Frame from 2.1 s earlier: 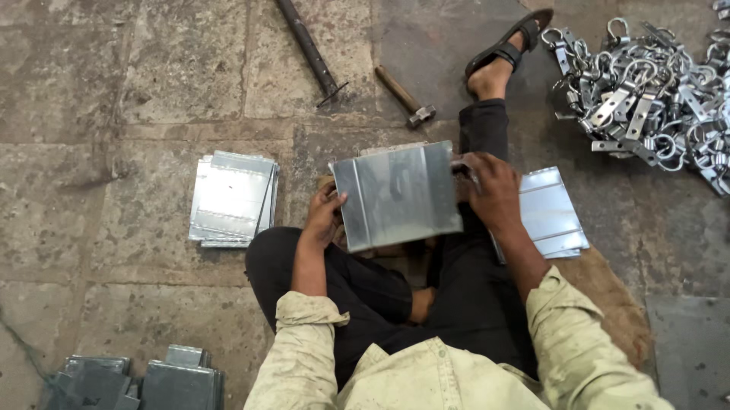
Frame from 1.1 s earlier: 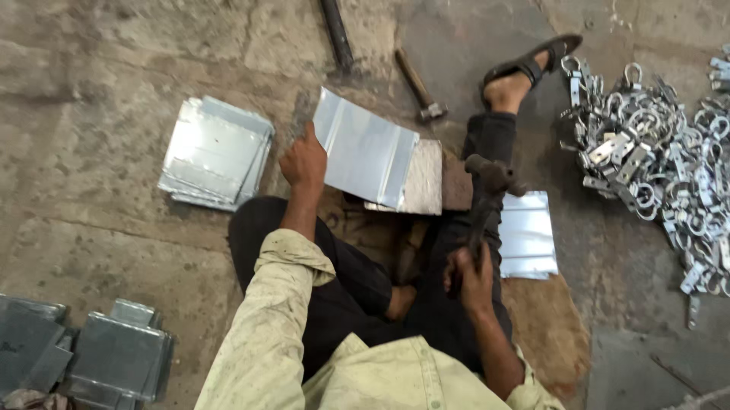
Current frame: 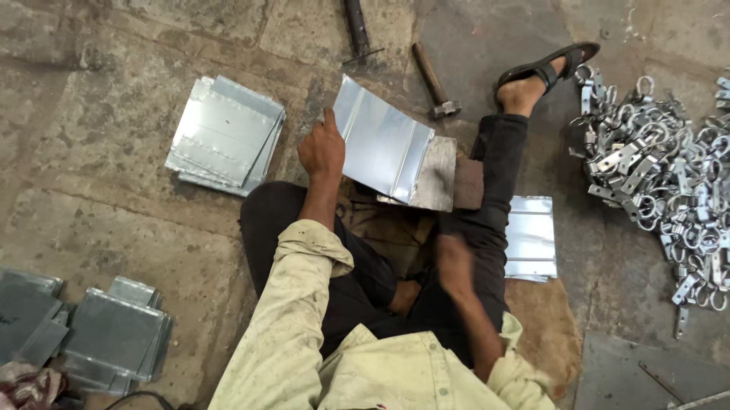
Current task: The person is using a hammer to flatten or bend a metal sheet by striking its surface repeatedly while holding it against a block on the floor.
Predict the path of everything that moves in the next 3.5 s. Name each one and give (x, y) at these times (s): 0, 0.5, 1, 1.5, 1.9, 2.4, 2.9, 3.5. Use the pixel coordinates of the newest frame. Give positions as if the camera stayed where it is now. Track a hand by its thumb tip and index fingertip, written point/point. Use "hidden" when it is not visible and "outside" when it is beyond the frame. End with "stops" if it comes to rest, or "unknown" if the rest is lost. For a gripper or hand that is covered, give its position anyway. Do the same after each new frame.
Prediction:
ribbed metal sheet: (381, 140) (382, 142) (382, 148) (382, 159) (382, 157) (384, 163) (382, 163) (376, 160)
ball-peen hammer: hidden (666, 322) (629, 244) (461, 196) (661, 291) (701, 245) (486, 186) (446, 193)
left hand: (327, 130)/(325, 110) (329, 132)/(326, 111) (329, 134)/(323, 118) (331, 138)/(325, 122) (333, 137)/(324, 125) stops
right hand: (464, 241)/(454, 243) (564, 251)/(541, 247) (630, 248)/(593, 228) (472, 222)/(460, 234) (583, 258)/(572, 227) (675, 268)/(623, 244) (484, 231)/(475, 246) (467, 231)/(461, 235)

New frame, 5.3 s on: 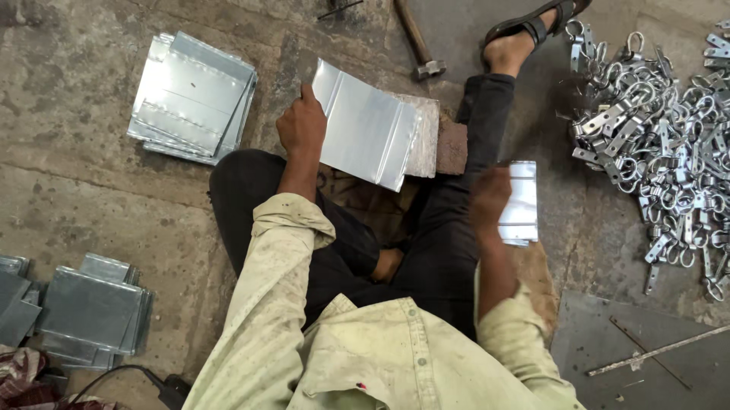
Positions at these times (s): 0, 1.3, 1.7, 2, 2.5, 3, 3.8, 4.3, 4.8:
ball-peen hammer: (502, 142) (435, 133) (534, 137) (489, 116) (457, 144) (434, 161) (548, 128) (470, 146) (436, 159)
left hand: (313, 99)/(301, 89) (305, 105)/(295, 88) (306, 104)/(296, 87) (302, 102)/(293, 85) (305, 108)/(293, 89) (329, 116)/(297, 90) (337, 127)/(293, 90) (334, 126)/(292, 92) (331, 123)/(287, 88)
right hand: (484, 169)/(488, 167) (449, 171)/(448, 175) (489, 185)/(473, 190) (488, 171)/(477, 190) (460, 190)/(453, 199) (441, 204)/(437, 209) (525, 198)/(508, 208) (470, 189)/(459, 200) (443, 196)/(443, 204)

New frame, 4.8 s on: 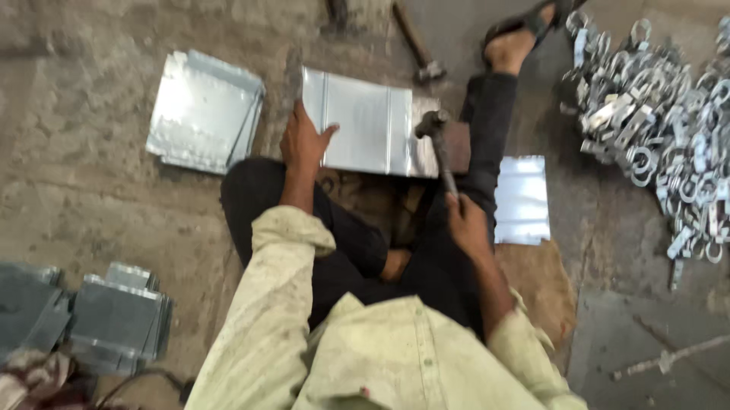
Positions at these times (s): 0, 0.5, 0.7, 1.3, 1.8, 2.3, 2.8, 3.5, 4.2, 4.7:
ribbed metal sheet: (357, 122) (359, 121) (358, 123) (359, 119) (354, 119) (353, 113) (352, 115) (362, 137) (399, 140) (399, 142)
ball-peen hammer: (441, 157) (455, 169) (485, 145) (467, 149) (456, 165) (439, 178) (434, 160) (439, 143) (473, 164) (477, 163)
left hand: (338, 128)/(295, 99) (340, 126)/(297, 98) (338, 126)/(295, 99) (339, 124)/(296, 97) (337, 121)/(293, 95) (335, 118)/(292, 95) (336, 122)/(292, 96) (328, 133)/(301, 117) (352, 154)/(335, 158) (374, 136)/(350, 121)
right hand: (450, 193)/(451, 202) (457, 208)/(458, 205) (486, 194)/(478, 204) (475, 206)/(467, 216) (466, 206)/(465, 213) (452, 214)/(451, 222) (453, 194)/(454, 196) (454, 174)/(453, 178) (470, 190)/(459, 204) (474, 188)/(462, 203)

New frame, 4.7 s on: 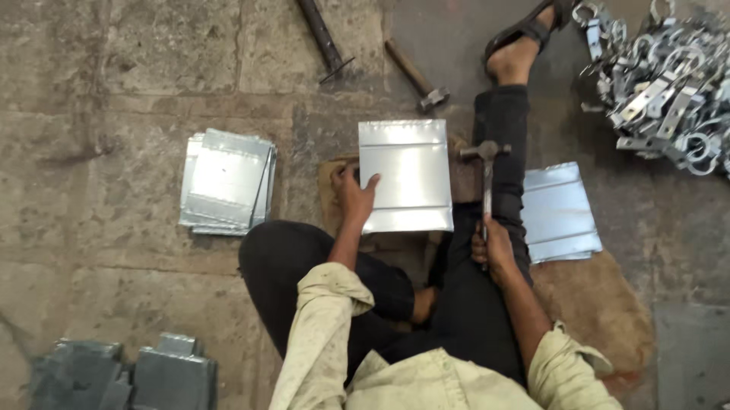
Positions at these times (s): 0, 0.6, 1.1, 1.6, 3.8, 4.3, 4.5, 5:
ribbed metal sheet: (405, 175) (377, 153) (380, 171) (369, 165) (365, 168) (367, 175) (368, 172) (370, 177)
ball-peen hammer: (487, 186) (481, 185) (487, 199) (472, 205) (629, 234) (483, 191) (679, 244) (496, 173)
left hand: (379, 174)/(354, 163) (353, 189)/(342, 193) (349, 178)/(323, 162) (331, 161)/(315, 151) (338, 169)/(305, 148) (335, 171)/(304, 148) (337, 172)/(308, 150) (338, 175)/(311, 158)
right hand: (488, 212)/(479, 228) (486, 211)/(474, 226) (486, 223)/(476, 237) (462, 234)/(466, 231) (643, 245)/(590, 234) (483, 239)/(482, 256) (662, 266)/(613, 240) (505, 224)/(500, 236)

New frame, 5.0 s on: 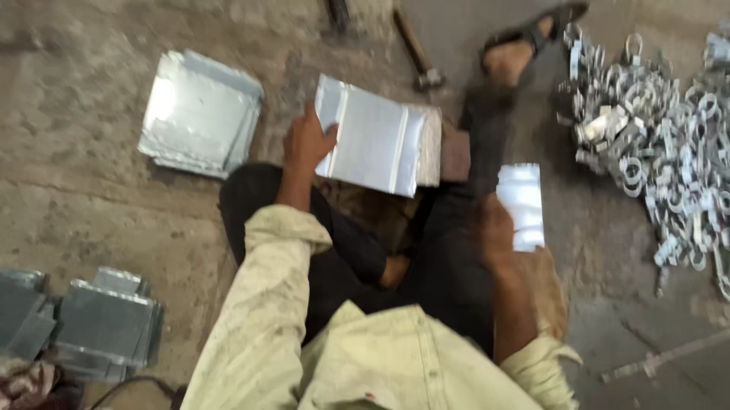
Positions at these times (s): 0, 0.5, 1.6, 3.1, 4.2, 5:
ball-peen hammer: (488, 154) (447, 173) (683, 218) (471, 143) (613, 136) (436, 157)
left hand: (336, 126)/(309, 102) (337, 121)/(306, 99) (332, 124)/(299, 99) (330, 134)/(299, 115) (327, 128)/(295, 110) (326, 128)/(294, 111)
right hand: (488, 202)/(479, 213) (456, 208)/(453, 211) (671, 229)/(623, 191) (467, 171)/(462, 174) (546, 180)/(526, 172) (453, 193)/(451, 198)

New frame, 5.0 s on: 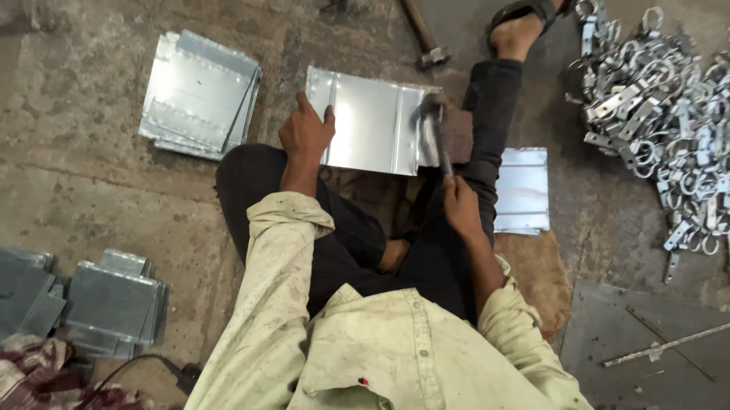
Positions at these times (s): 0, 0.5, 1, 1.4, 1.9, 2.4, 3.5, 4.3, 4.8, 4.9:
ribbed metal sheet: (364, 121) (362, 119) (364, 117) (360, 121) (362, 119) (362, 117) (361, 116) (358, 107) (356, 113) (357, 114)
ball-peen hammer: (440, 141) (563, 145) (642, 154) (470, 131) (453, 141) (555, 180) (611, 173) (469, 159) (524, 166) (621, 215)
right hand: (457, 178)/(455, 183) (508, 177)/(494, 175) (602, 199)/(560, 181) (467, 178)/(455, 188) (446, 186)/(447, 189) (499, 212)/(492, 197) (539, 226)/(514, 215) (464, 203)/(473, 195) (500, 214)/(492, 219) (570, 238)/(550, 227)

